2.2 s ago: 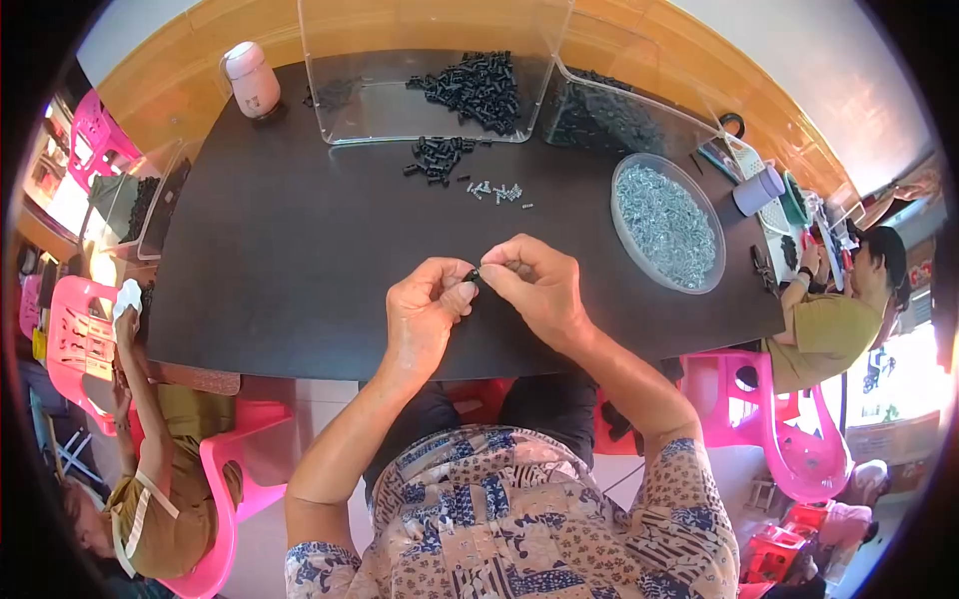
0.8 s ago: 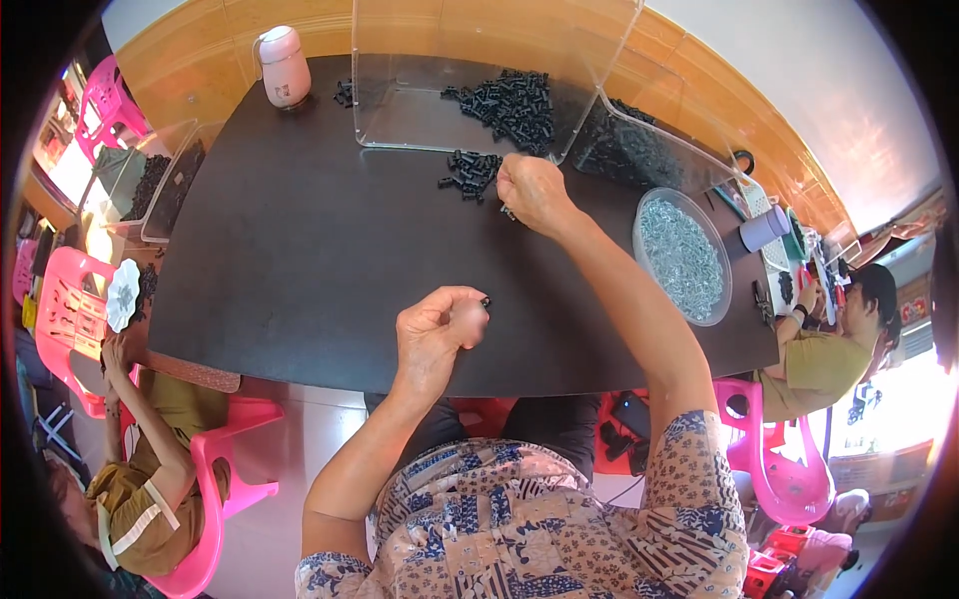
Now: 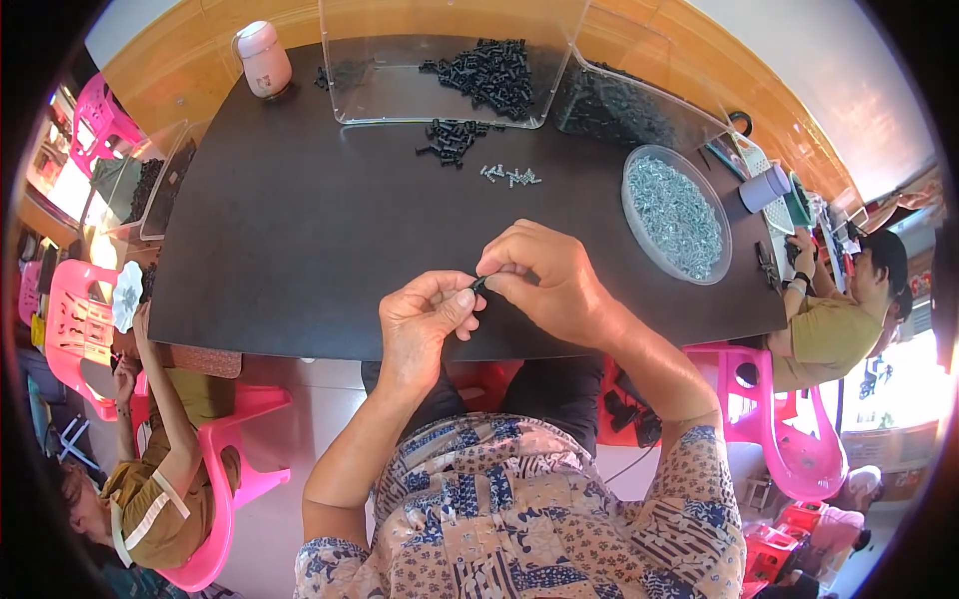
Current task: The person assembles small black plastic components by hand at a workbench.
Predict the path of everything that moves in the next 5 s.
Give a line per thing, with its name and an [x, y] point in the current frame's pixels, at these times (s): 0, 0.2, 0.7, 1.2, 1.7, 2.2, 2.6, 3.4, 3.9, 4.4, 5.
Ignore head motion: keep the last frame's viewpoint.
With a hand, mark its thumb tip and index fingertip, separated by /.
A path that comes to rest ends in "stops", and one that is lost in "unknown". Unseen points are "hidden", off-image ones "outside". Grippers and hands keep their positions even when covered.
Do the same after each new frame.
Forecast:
small black plastic cap: [475, 289] [475, 292] [478, 295] [473, 294] [475, 287] [478, 297] [482, 310] [573, 178] [697, 75] hidden hidden
small black plastic tube: [481, 280] [481, 285] [480, 285] [478, 285] [490, 292] [501, 316] [511, 325] [579, 181] [706, 79] hidden hidden
left hand: [471, 293]/[473, 281] [473, 297]/[475, 284] [474, 301]/[474, 287] [473, 299]/[476, 287] [468, 292]/[471, 286] [468, 298]/[472, 296] [473, 312]/[478, 310] [605, 410]/[632, 407] [715, 502]/[720, 538] [539, 370]/[540, 353] [409, 153]/[408, 144]
right hand: [498, 276]/[491, 266] [499, 279]/[494, 271] [497, 284]/[490, 282] [489, 287]/[484, 273] [490, 300]/[484, 265] [493, 301]/[486, 278] [502, 307]/[494, 293] [571, 198]/[580, 168] [693, 78]/[697, 68] [670, 82]/[680, 85] [584, 169]/[581, 162]

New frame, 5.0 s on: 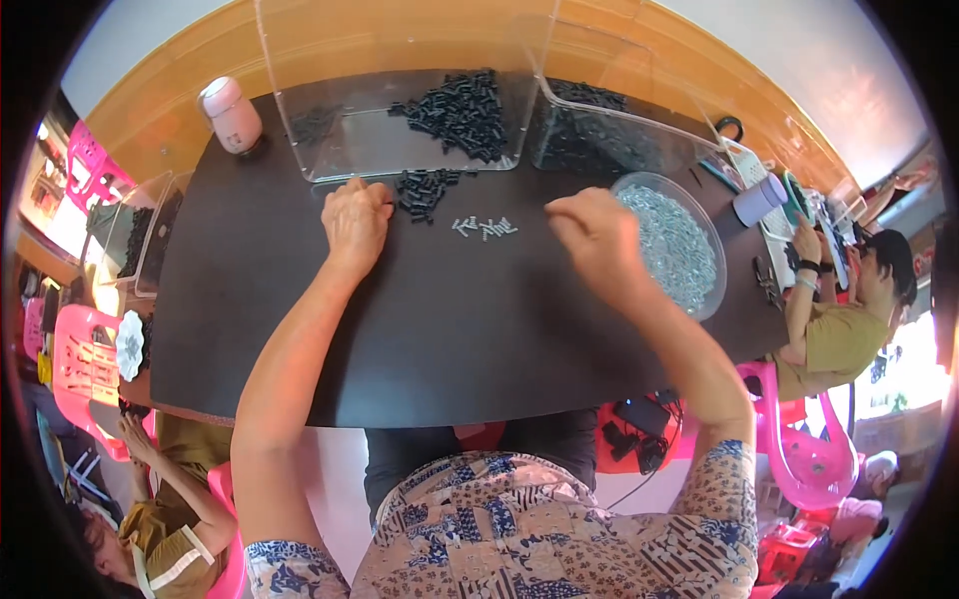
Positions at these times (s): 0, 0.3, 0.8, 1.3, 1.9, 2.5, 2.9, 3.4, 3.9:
small black plastic cap: hidden [389, 244] [438, 324] [450, 341] [419, 325] [419, 327] [421, 328] [423, 329] [430, 343]
small clear plastic pin: hidden [516, 228] [483, 293] hidden hidden hidden hidden hidden hidden
left hand: [383, 207]/[381, 198] [381, 251]/[380, 242] [436, 327]/[438, 315] [447, 346]/[449, 333] [417, 331]/[418, 320] [416, 334]/[419, 321] unknown
right hand: [561, 217]/[558, 209] [520, 233]/[521, 224] [500, 296]/[503, 289] [470, 355]/[457, 343] [447, 249]/[445, 239] [438, 217]/[446, 216] [442, 222]/[447, 221] [447, 320]/[444, 309] [450, 338]/[452, 332]

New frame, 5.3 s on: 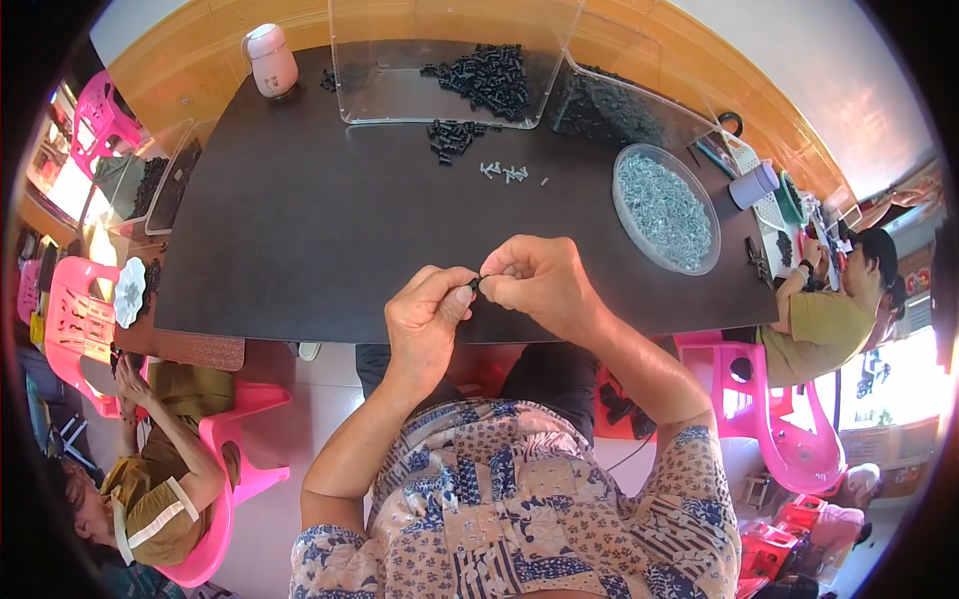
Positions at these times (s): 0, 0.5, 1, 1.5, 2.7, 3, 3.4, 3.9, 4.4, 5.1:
small black plastic cap: [474, 285] [482, 288] [485, 285] [492, 285] [482, 292] [480, 298] [479, 302] [481, 310] [483, 299] [481, 302]
small black plastic tube: [479, 280] [486, 287] [493, 294] hidden [491, 301] [488, 306] hidden hidden hidden hidden
left hand: [474, 290]/[477, 278] [476, 291]/[480, 279] [476, 291]/[479, 288] [482, 283]/[487, 281] [468, 293]/[477, 286] [471, 300]/[477, 295] [472, 306]/[474, 298] [475, 311]/[477, 303] stops
right hand: [488, 284]/[490, 276] [499, 290]/[495, 273] [503, 296]/[496, 271] [492, 301]/[499, 271] [490, 309]/[495, 272] [486, 316]/[489, 278] [483, 321]/[495, 307] [489, 319]/[491, 305] [492, 301]/[490, 290] [493, 298]/[493, 290]

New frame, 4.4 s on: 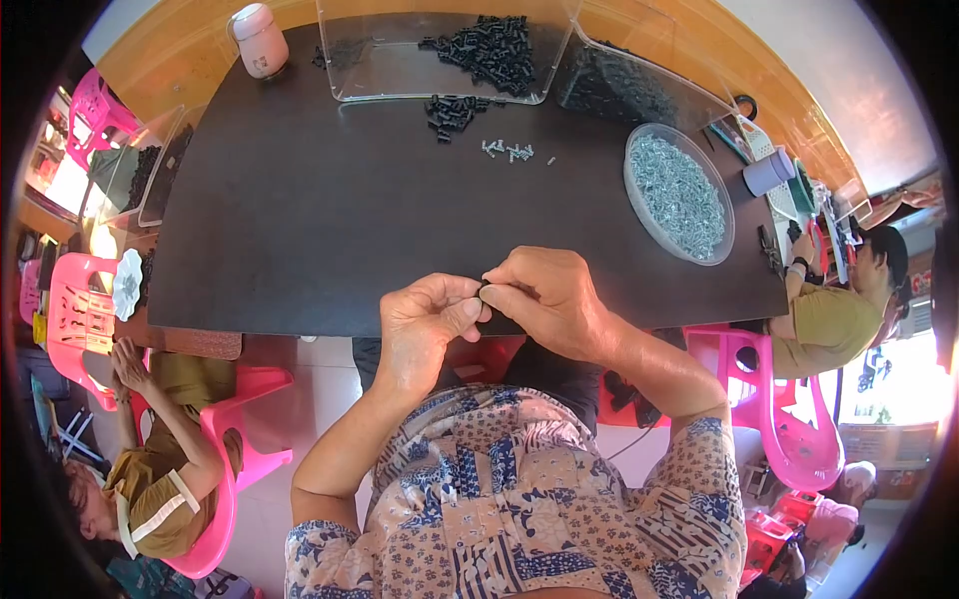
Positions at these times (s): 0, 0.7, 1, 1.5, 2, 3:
right hand: [492, 294]/[490, 282] [494, 290]/[493, 282] [492, 310]/[491, 287] [491, 311]/[488, 289] [493, 312]/[495, 310] [481, 307]/[498, 308]

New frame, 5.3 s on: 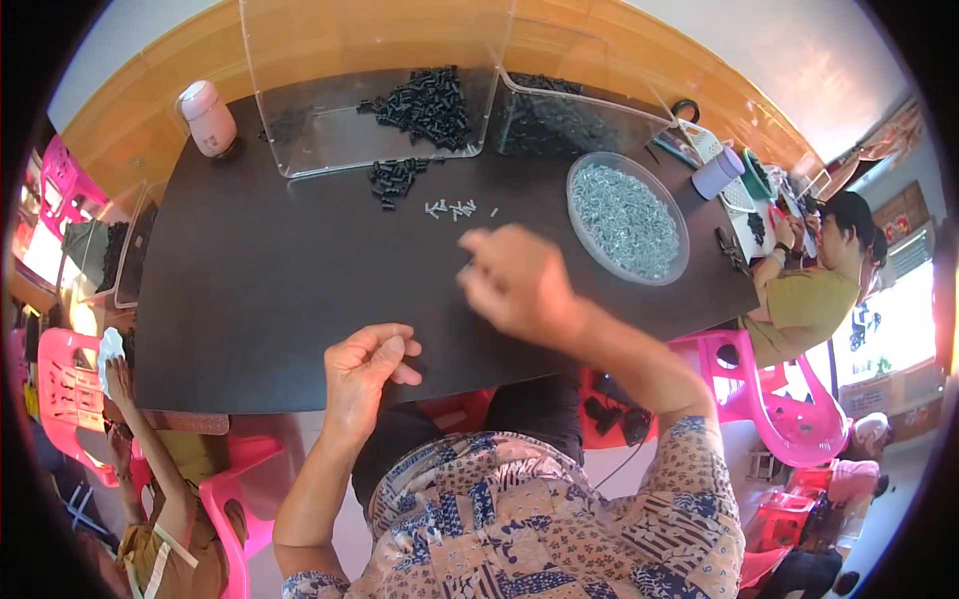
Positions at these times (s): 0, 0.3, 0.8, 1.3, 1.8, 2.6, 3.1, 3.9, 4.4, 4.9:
small black plastic cap: hidden hidden hidden [373, 200] [407, 285] [426, 317] [413, 316] [392, 314] [389, 315] [406, 329]
small clear plastic pin: [493, 211] [493, 211] [493, 211] [493, 211] [495, 211] [439, 306] hidden hidden hidden hidden
left hand: [400, 337]/[410, 335] [354, 285]/[359, 277] [355, 203]/[361, 188] [361, 205]/[363, 196] [408, 293]/[403, 277] [423, 322]/[424, 311] [420, 327]/[418, 314] [393, 321]/[393, 309] [393, 323]/[392, 310] [407, 335]/[406, 322]
right hand: [475, 274]/[477, 252] [595, 93]/[593, 72] [585, 93]/[593, 81] [549, 182]/[548, 171] [508, 213]/[505, 206] [455, 297]/[450, 290] [436, 359]/[411, 324] [397, 222]/[396, 213] [400, 242]/[399, 234] [420, 313]/[409, 303]

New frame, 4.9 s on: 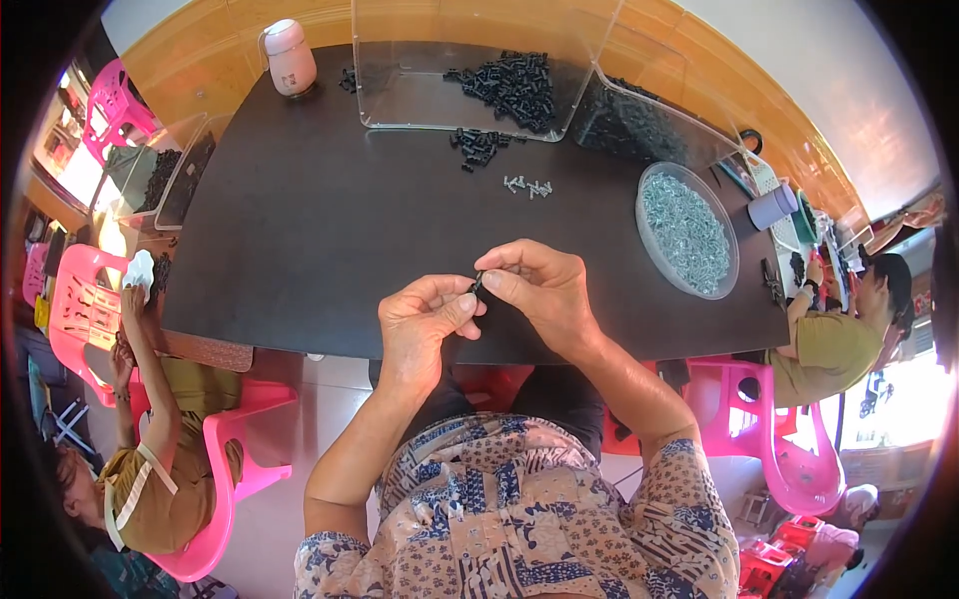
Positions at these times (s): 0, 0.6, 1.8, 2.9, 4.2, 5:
small black plastic cap: [472, 291] [488, 300] [487, 310] [502, 321] [682, 81] hidden
small black plastic tube: [478, 280] hidden hidden [519, 337] [682, 87] hidden
left hand: [473, 297]/[473, 284] [487, 307]/[487, 293] [488, 318]/[489, 300] [491, 322]/[505, 331] [432, 162]/[436, 149] [421, 155]/[428, 142]
right hand: [491, 276]/[482, 265] [499, 293]/[505, 282] [505, 310]/[496, 295] [508, 333]/[511, 302] [678, 86]/[679, 76] [593, 181]/[593, 172]

